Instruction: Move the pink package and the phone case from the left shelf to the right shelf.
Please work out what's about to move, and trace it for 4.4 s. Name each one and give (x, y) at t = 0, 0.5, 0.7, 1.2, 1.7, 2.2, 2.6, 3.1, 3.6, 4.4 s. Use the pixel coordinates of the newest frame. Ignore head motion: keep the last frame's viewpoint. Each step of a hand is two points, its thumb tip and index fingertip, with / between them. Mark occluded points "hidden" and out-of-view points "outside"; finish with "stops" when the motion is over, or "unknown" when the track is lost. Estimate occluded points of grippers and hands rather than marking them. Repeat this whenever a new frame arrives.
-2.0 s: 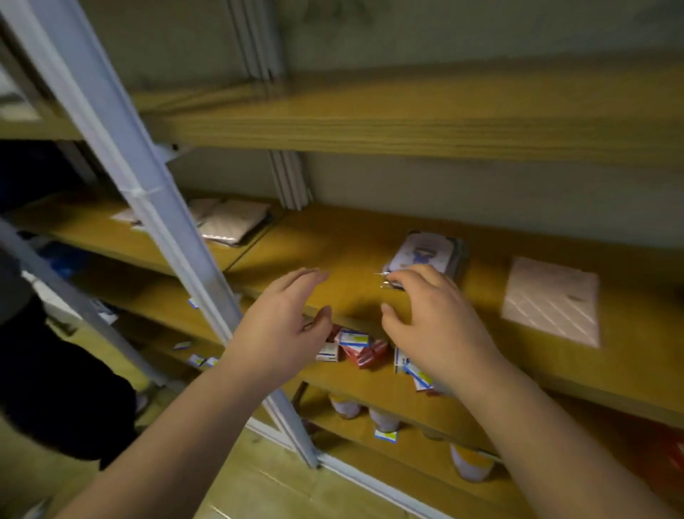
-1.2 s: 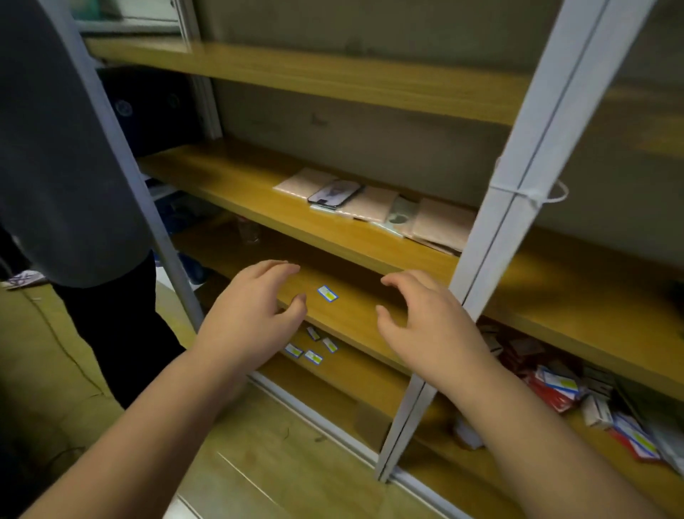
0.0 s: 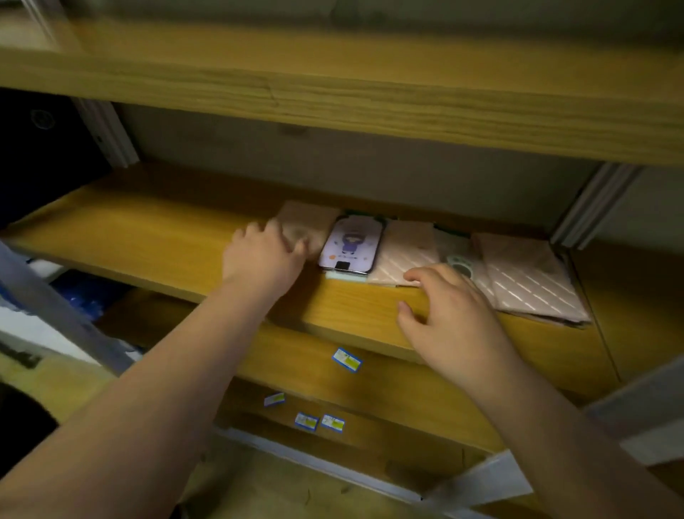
pink quilted package: (303, 225) (286, 226) (270, 226) (261, 242) (263, 251) (260, 249) (255, 253) (288, 265) (452, 457) outside
purple cartoon phone case: (352, 243) (352, 243) (352, 243) (351, 240) (351, 246) (346, 254) (350, 252) (415, 270) (598, 487) outside
left hand: (304, 237)/(275, 227) (295, 235)/(261, 223) (270, 226)/(259, 221) (246, 242)/(235, 233) (251, 254)/(242, 242) (247, 253)/(240, 241) (239, 256)/(232, 246) (269, 269)/(262, 254) (435, 508)/(393, 399) outside
right hand: (401, 302)/(405, 276) (378, 294)/(389, 268) (373, 273)/(396, 261) (335, 257)/(371, 247) (341, 265)/(364, 260) (338, 257)/(375, 238) (328, 260)/(362, 256) (450, 271)/(443, 262) outside/(649, 517) unknown

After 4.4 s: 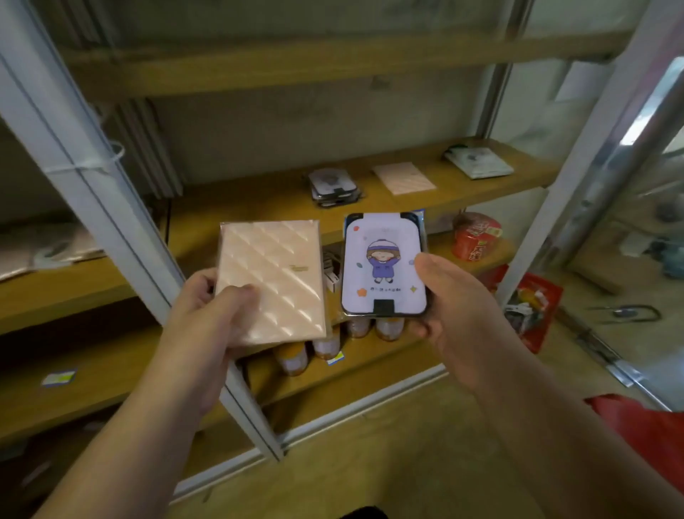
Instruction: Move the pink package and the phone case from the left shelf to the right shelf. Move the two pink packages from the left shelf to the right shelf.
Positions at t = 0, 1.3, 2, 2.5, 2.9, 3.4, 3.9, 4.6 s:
pink quilted package: (273, 280) (301, 184) (404, 167) (406, 175) stops
purple cartoon phone case: (384, 263) (335, 180) stops
left hand: (250, 285)/(242, 268) (291, 187)/(279, 180) (404, 164)/(387, 157) (404, 173)/(381, 178) (375, 184)/(370, 171) (225, 254)/(219, 233) outside outside
right hand: (411, 259)/(396, 264) (342, 170)/(354, 177) (458, 178)/(452, 163) (471, 174)/(462, 160) (434, 181)/(425, 168) (293, 232)/(286, 214) (77, 331)/(61, 300) outside

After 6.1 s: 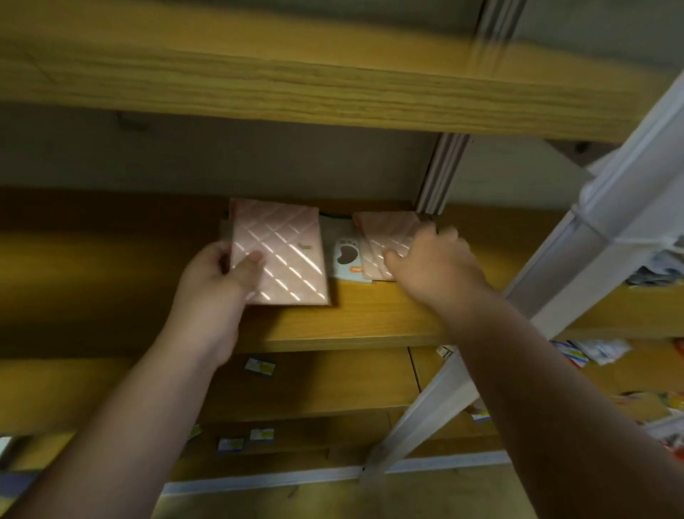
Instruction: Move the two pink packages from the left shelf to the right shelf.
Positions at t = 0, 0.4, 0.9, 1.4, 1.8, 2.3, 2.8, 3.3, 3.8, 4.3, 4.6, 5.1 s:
pink quilted package: (279, 253) (288, 264) (292, 271) (278, 282) (315, 359) outside outside outside outside outside hidden hidden
pink quilted package: (393, 242) (400, 244) (406, 235) (365, 278) (439, 396) outside outside outside outside outside outside outside
left hand: (258, 253)/(250, 239) (263, 266)/(253, 244) (266, 272)/(257, 250) (257, 281)/(244, 261) (300, 366)/(305, 340) outside outside outside outside outside outside outside
right hand: (387, 246)/(425, 228) (379, 254)/(444, 230) (391, 239)/(450, 230) (397, 280)/(394, 279) (501, 385)/(479, 362) outside outside outside outside outside outside outside

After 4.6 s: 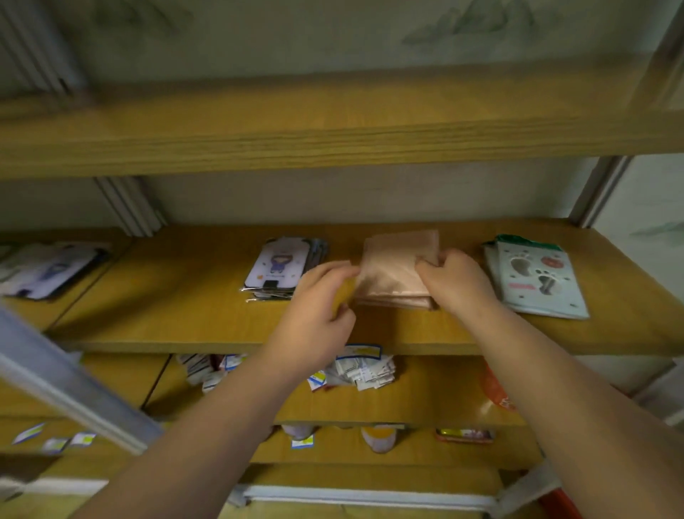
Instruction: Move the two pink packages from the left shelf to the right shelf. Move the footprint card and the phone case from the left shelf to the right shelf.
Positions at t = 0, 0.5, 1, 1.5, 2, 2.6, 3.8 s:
purple cartoon phone case: (53, 271) (53, 271) (53, 271) (53, 271) (53, 271) (53, 271) outside
left hand: (343, 304)/(359, 266) (224, 322)/(242, 291) outside outside outside outside outside
right hand: (419, 257)/(426, 269) (311, 292)/(324, 267) outside outside outside outside outside

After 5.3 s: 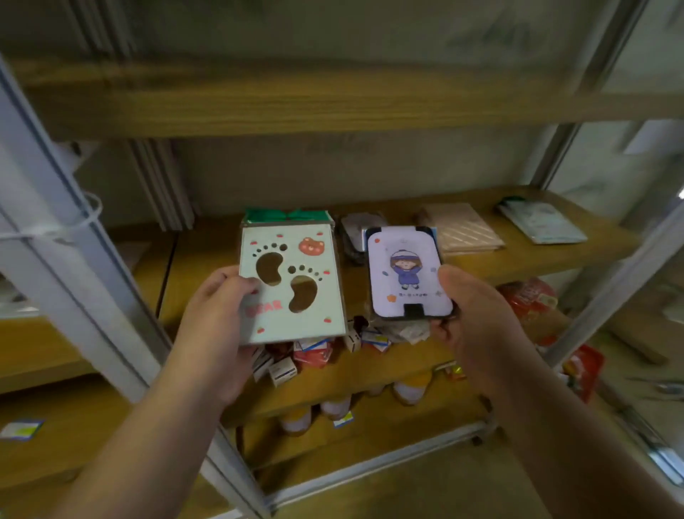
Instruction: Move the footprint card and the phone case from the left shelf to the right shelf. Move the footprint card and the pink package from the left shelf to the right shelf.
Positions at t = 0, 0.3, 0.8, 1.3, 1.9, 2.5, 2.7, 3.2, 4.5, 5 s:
footprint card with red bear: (290, 278) (302, 246) (355, 238) (475, 217) (547, 214) stops
purple cartoon phone case: (406, 272) (395, 232) (383, 226) (371, 231) stops
left hand: (257, 279)/(260, 269) (271, 243)/(275, 235) (332, 235)/(327, 227) (455, 218)/(453, 212) (542, 203)/(530, 200) (518, 219)/(512, 201) (477, 222)/(461, 205) (319, 283)/(308, 252) outside (33, 286)/(8, 274)
right hand: (436, 269)/(426, 270) (420, 222)/(412, 229) (398, 209)/(408, 223) (568, 238)/(571, 215) (623, 248)/(620, 226) (574, 230)/(569, 207) (528, 229)/(520, 207) (399, 262)/(392, 238) outside outside

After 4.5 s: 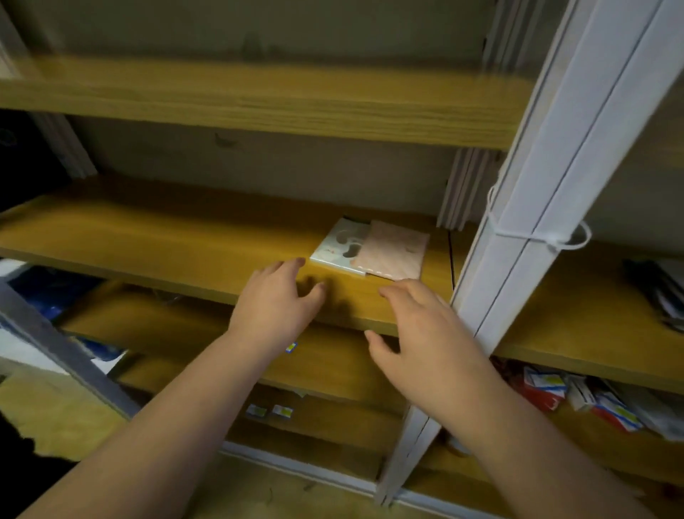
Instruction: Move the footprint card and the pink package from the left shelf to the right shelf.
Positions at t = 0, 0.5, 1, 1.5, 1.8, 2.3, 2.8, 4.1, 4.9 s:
footprint card with orange label: (343, 245) (349, 236) (322, 250) (262, 243) (274, 253) (264, 250) (248, 268) outside outside
pink quilted package: (392, 250) (392, 250) (392, 250) (379, 258) (380, 263) (369, 265) (346, 290) outside outside
left hand: (322, 281)/(300, 255) (358, 249)/(336, 233) (308, 244)/(292, 218) (239, 243)/(228, 220) (246, 258)/(237, 244) (242, 263)/(240, 246) (234, 265)/(228, 252) outside outside
right hand: (362, 329)/(371, 281) (346, 326)/(365, 285) (355, 297)/(379, 262) (352, 267)/(405, 258) (346, 270)/(411, 250) (364, 254)/(374, 258) (366, 285)/(353, 285) outside outside

